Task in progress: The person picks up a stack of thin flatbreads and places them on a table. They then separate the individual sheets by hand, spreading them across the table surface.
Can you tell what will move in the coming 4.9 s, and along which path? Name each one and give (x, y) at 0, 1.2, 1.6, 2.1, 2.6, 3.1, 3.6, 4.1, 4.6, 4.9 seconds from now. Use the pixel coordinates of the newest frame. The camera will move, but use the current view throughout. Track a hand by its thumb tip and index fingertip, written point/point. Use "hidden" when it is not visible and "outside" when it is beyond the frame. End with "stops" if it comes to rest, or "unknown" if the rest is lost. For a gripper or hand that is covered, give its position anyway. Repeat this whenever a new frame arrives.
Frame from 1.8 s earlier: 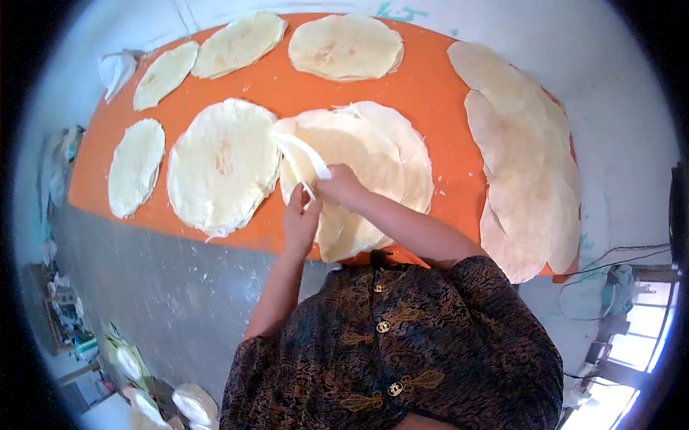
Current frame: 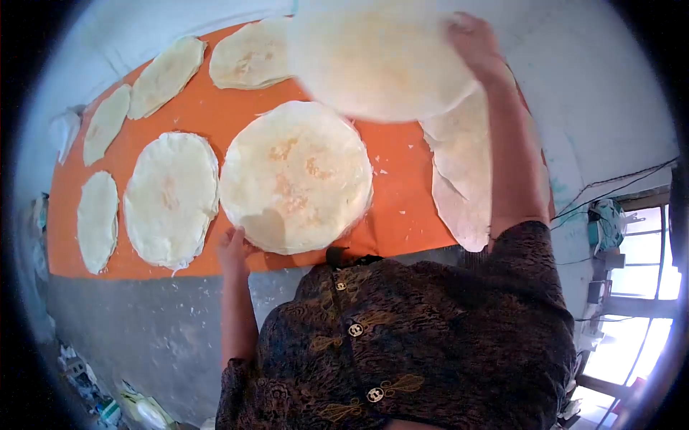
stack of thin flatbreads: (296, 177) (310, 172) (279, 190) (285, 187) (295, 179) (274, 193) (283, 193) (292, 183) (258, 191) (266, 195)
thin round flatbread sheet: (382, 56) (370, 126) (370, 126) (370, 126) (370, 126) (370, 126) (370, 126) hidden hidden hidden
thin round flatbread sheet: hidden (286, 174) (303, 151) (394, 150) (386, 177) stops
thin round flatbread sheet: hidden hidden hidden hidden (282, 180) (322, 149) (405, 32) (355, 88) stops
thin round flatbread sheet: hidden hidden hidden hidden hidden hidden hidden (255, 185) (324, 110) (413, 50)
left hand: (240, 227)/(243, 225) (263, 207)/(263, 194) (228, 219)/(232, 213) (218, 222)/(225, 212) (230, 217)/(237, 212) (214, 231)/(217, 226) (220, 235)/(221, 227) (235, 214)/(242, 207) (202, 225)/(205, 222) (198, 220)/(202, 217)
right hand: (452, 26)/(448, 19) (279, 218)/(276, 187) (351, 134)/(349, 132) (437, 117)/(444, 113) (249, 224)/(255, 198) (348, 117)/(347, 118) (412, 9)/(416, 10) (246, 233)/(246, 195) (375, 69)/(372, 65) (476, 32)/(479, 25)

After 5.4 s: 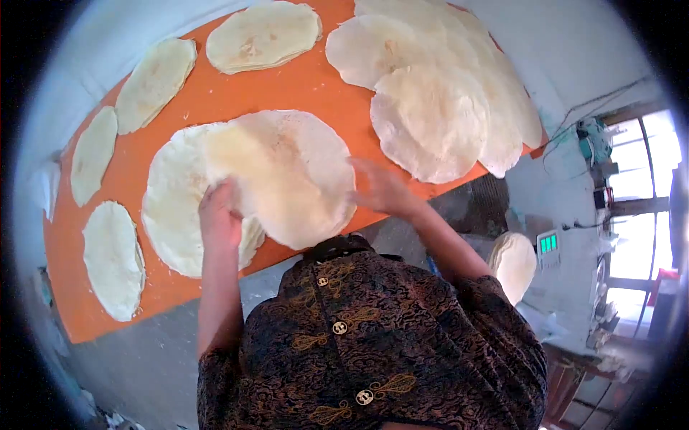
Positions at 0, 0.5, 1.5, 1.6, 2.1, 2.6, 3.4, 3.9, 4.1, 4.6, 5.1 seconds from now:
stack of thin flatbreads: (284, 174) (292, 120) (377, 115) stops
stack of thin flatbreads: (264, 38) (264, 38) (264, 38) (264, 38) (260, 33) (231, 61) (229, 144) (231, 142) (235, 160) (242, 173) (243, 168)
thin round flatbread sheet: hidden hidden hidden hidden hidden hidden (149, 150) (150, 166) (168, 164) (268, 59) outside
left hand: (225, 182)/(226, 172) (220, 188)/(232, 187) (216, 177)/(224, 176) (219, 171)/(227, 170) (225, 167)/(231, 166) (187, 140)/(208, 137) (192, 181)/(207, 172) (212, 186)/(211, 179) (207, 192)/(207, 185) (209, 226)/(211, 220) (208, 227)/(212, 220)
right hand: (346, 197)/(347, 163) (341, 92)/(340, 90) (288, 68)/(285, 45) (280, 67)/(277, 45) (272, 64)/(263, 50) (227, 80)/(230, 78) (232, 183)/(236, 182) (227, 194)/(231, 179) (237, 164)/(238, 157) (315, 9)/(316, 10) outside

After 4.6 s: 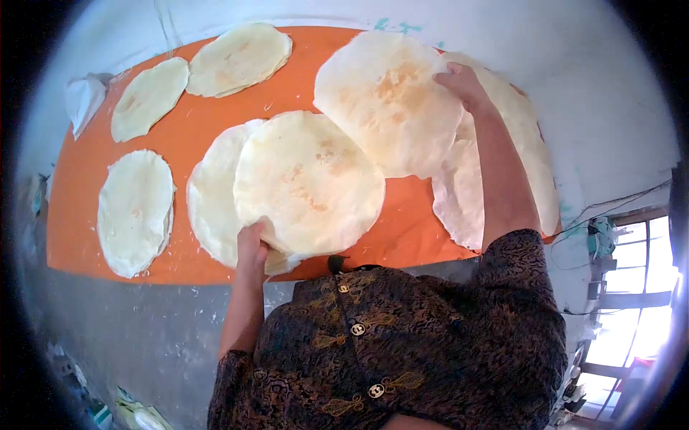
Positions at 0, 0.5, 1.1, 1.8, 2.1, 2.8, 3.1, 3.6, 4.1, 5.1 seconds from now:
stack of thin flatbreads: (308, 185) (312, 179) (316, 170) (301, 193) (307, 184) (306, 173) (312, 175) (311, 177) (309, 195) (350, 137)
thin round flatbread sheet: (390, 102) (434, 12) (414, 62) (414, 62) hidden hidden hidden hidden hidden hidden
thin round flatbread sheet: hidden hidden (317, 165) (355, 118) (422, 23) (391, 68) (391, 68) (391, 68) hidden hidden
thin round flatbread sheet: hidden hidden hidden hidden hidden (307, 173) (311, 175) (307, 182) (427, 63) (425, 108)
left hand: (261, 223)/(263, 217) (262, 223)/(265, 218) (274, 204)/(277, 197) (260, 222)/(264, 218) (258, 224)/(263, 221) (280, 214)/(279, 198) (297, 213)/(293, 196) (286, 217)/(283, 204) (264, 226)/(266, 221) (214, 237)/(205, 234)
right hand: (438, 76)/(435, 75) (450, 22)/(453, 21) (298, 225)/(296, 184) (397, 97)/(397, 89) (441, 5)/(446, 1) (293, 238)/(293, 195) (304, 234)/(302, 191) (317, 214)/(315, 202) (482, 36)/(490, 37) (396, 138)/(397, 136)

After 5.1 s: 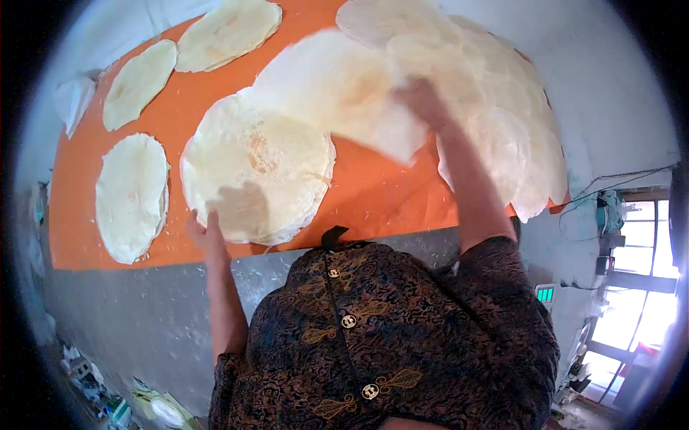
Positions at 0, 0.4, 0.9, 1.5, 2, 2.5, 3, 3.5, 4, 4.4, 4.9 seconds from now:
stack of thin flatbreads: (344, 95) (469, 170) (420, 150) (420, 150) (420, 150) (420, 150) hidden hidden hidden hidden hidden
stack of thin flatbreads: (257, 167) (256, 166) (251, 171) (259, 169) (260, 180) (257, 177) (245, 185) (251, 180) (251, 180) (251, 187) (260, 175)
thin round flatbread sheet: hidden hidden hidden (254, 164) (244, 160) (429, 51) (369, 164) stops
thin round flatbread sheet: hidden hidden hidden hidden hidden hidden hidden (243, 177) (247, 175) (242, 181) (366, 55)
left hand: (208, 210)/(200, 209) (204, 215)/(203, 218) (207, 202)/(210, 189) (229, 207)/(228, 198) (219, 212)/(221, 206) (210, 225)/(215, 220) (202, 224)/(206, 207) (219, 213)/(221, 202) (226, 218)/(222, 204) (212, 228)/(215, 223) (213, 224)/(217, 221)
right hand: (395, 93)/(396, 92) (470, 115)/(475, 116) (255, 209)/(252, 173) (250, 204)/(246, 205) (254, 158)/(255, 160) outside (316, 213)/(315, 174) (236, 225)/(232, 200) (241, 221)/(231, 205) (245, 181)/(247, 183) outside

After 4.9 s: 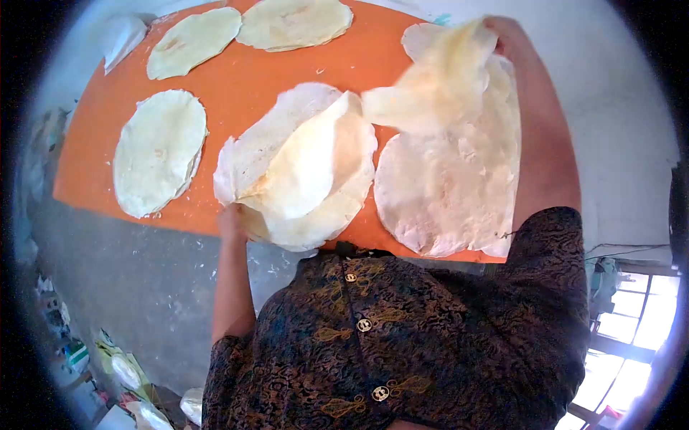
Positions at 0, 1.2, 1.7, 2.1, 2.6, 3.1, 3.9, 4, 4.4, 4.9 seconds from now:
stack of thin flatbreads: (298, 168) (293, 175) (292, 176) (266, 171) (279, 158) (282, 152) (276, 148) (275, 147) (317, 102) (350, 31)
thin round flatbread sheet: (310, 172) (296, 181) (301, 163) (328, 83) (383, 38) (414, 39) stops
left hand: (239, 203)/(243, 201) (229, 198)/(239, 198) (225, 198)/(238, 195) (217, 184)/(226, 182) (221, 180)/(227, 175) (222, 178)/(225, 175) (215, 160)/(237, 164) (213, 158)/(237, 163) (199, 191)/(213, 194) (195, 196)/(204, 198)
right hand: (478, 21)/(476, 22) (344, 141)/(334, 132) (297, 86)/(303, 85) (361, 27)/(371, 38) outside (429, 82)/(427, 80) (232, 218)/(238, 177) (232, 211)/(242, 177) (314, 99)/(322, 99) outside

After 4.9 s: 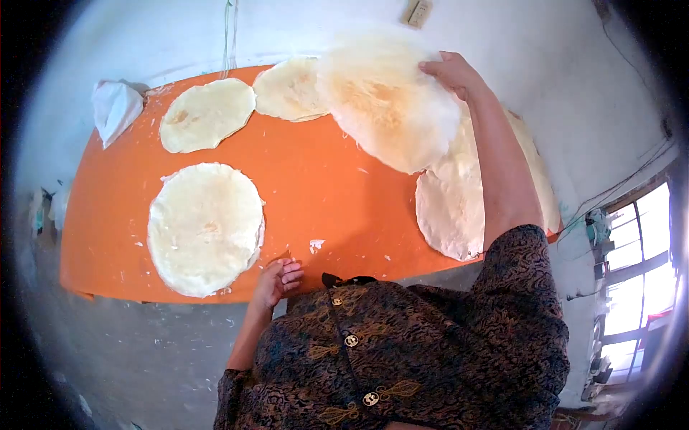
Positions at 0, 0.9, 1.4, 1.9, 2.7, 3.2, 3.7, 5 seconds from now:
stack of thin flatbreads: (385, 102) (415, 143) (420, 151) (420, 151) (420, 151) (420, 151) (420, 151) hidden
stack of thin flatbreads: (291, 89) (291, 89) (302, 93) (304, 99) (304, 194) (262, 204) (266, 214) (268, 207)
thin round flatbread sheet: hidden hidden hidden hidden (298, 179) (318, 153) (354, 109) hidden
left hand: (281, 260)/(289, 261) (278, 254)/(288, 259) (277, 250)/(287, 258) (280, 243)/(293, 252) (270, 198)/(274, 194) (222, 213)/(232, 208) (213, 235)/(222, 231) (212, 240)/(217, 235)
right hand: (420, 66)/(421, 65) (373, 148)/(376, 137) (314, 116)/(310, 107) (323, 119)/(322, 119) (310, 203)/(317, 204) (360, 139)/(357, 136) (396, 71)/(401, 72) (83, 124)/(86, 120)

